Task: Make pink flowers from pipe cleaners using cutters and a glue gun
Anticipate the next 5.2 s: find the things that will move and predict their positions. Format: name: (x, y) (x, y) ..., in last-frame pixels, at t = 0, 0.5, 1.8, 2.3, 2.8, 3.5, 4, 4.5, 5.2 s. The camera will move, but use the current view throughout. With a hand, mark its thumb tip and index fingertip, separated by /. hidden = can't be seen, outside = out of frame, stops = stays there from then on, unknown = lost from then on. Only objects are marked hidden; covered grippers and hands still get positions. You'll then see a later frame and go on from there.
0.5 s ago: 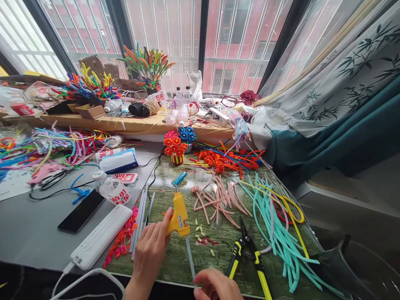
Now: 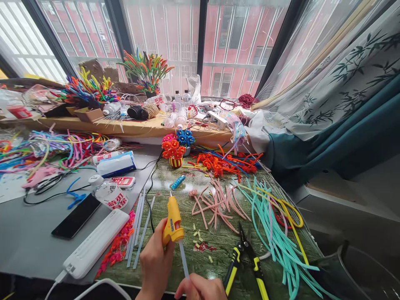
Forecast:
yellow hot glue gun: (174, 220) hidden (171, 203) (176, 205) (176, 208) (176, 207) (178, 209) (179, 210) (185, 206)
pink pipe cleaner flower: (193, 193) (193, 195) (202, 184) (204, 186) (205, 187) (204, 187) (204, 187) (204, 187) (243, 196)

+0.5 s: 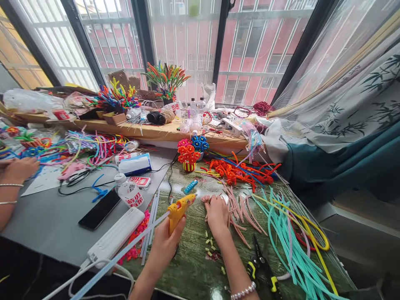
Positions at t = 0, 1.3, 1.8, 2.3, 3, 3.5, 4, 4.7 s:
yellow hot glue gun: hidden (189, 205) (193, 207) (193, 210) (193, 210) (194, 211) (195, 212) (198, 210)
pink pipe cleaner flower: (206, 199) (218, 189) (220, 192) (221, 192) (220, 192) (221, 192) (220, 192) (262, 205)
right hand: (208, 202)/(208, 202) (217, 194)/(214, 194) (218, 194)/(216, 195) (220, 193)/(218, 195) (220, 193)/(216, 196) (220, 194)/(216, 197) (219, 195)/(216, 196) (261, 212)/(257, 211)

